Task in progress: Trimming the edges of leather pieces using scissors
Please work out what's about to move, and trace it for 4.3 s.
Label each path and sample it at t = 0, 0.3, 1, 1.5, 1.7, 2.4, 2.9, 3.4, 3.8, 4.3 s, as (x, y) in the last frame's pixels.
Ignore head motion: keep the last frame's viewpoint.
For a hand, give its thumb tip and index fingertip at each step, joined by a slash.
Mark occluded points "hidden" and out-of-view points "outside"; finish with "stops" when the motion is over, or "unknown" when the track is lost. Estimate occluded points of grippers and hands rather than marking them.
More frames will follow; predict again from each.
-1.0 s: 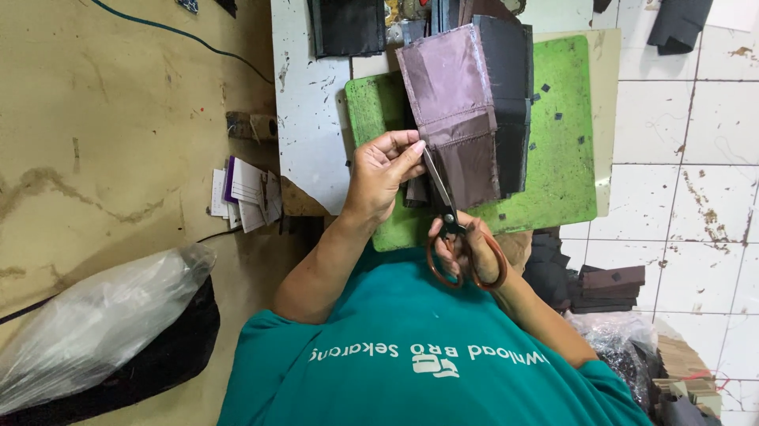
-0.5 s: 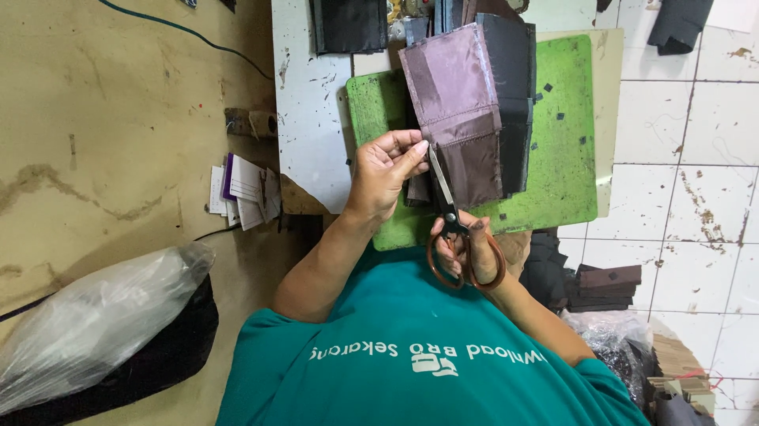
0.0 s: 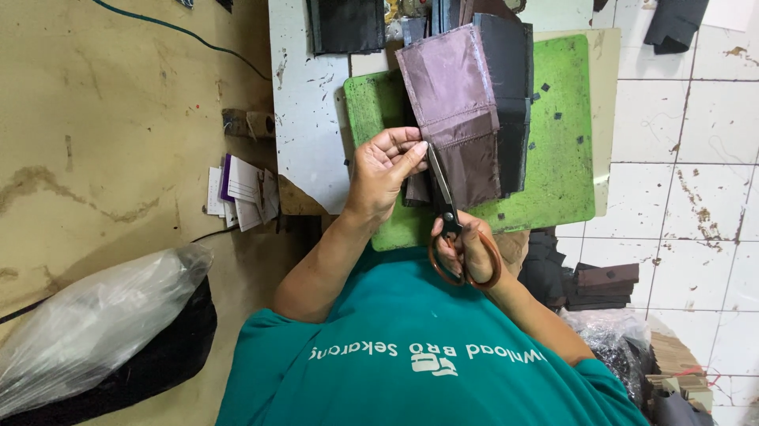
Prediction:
purple-brown fabric wallet piece: (453, 117) (453, 117) (456, 94) (455, 96) (454, 98) (449, 110) (453, 125) (453, 125) (453, 125) (442, 113)
scissors with orange-brown handles: (452, 225) (457, 223) (451, 134) (453, 133) (440, 148) (442, 154) (460, 224) (453, 223) (455, 227) (456, 231)
left hand: (423, 145)/(418, 134) (421, 145)/(416, 134) (429, 147)/(428, 130) (435, 154)/(434, 134) (430, 147)/(432, 137) (418, 142)/(422, 140) (419, 144)/(421, 141) (420, 145)/(426, 145) (421, 146)/(423, 146) (421, 135)/(417, 131)
right hand: (475, 215)/(432, 227) (475, 219)/(438, 231) (432, 149)/(448, 113) (445, 153)/(447, 118) (434, 161)/(435, 127) (436, 168)/(440, 125) (481, 210)/(438, 216) (470, 204)/(430, 222) (471, 212)/(433, 231) (476, 220)/(434, 233)

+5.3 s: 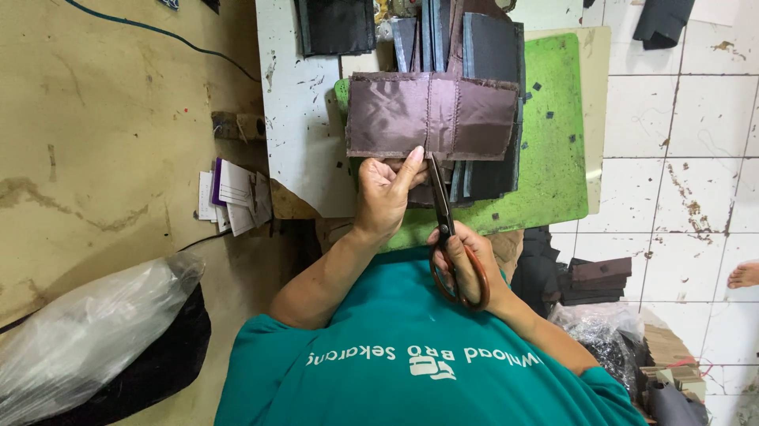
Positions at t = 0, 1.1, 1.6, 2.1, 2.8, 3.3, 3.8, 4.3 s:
purple-brown fabric wallet piece: (432, 116) (429, 138) (440, 138) (434, 136) stops
scissors with orange-brown handles: (447, 234) (511, 224) (536, 160) (536, 160) (522, 149) (488, 212) (448, 227) (432, 223)
left hand: (426, 153)/(422, 153) (414, 147)/(412, 139) (411, 137)/(405, 141) (405, 141)/(405, 137) (404, 133)/(398, 125) (402, 126)/(402, 123) (397, 133)/(402, 134) (400, 137)/(404, 140)
right hand: (452, 230)/(428, 239) (478, 219)/(494, 212) outside outside (509, 175)/(532, 139) (503, 210)/(473, 213) (496, 201)/(445, 259) (457, 224)/(414, 229)

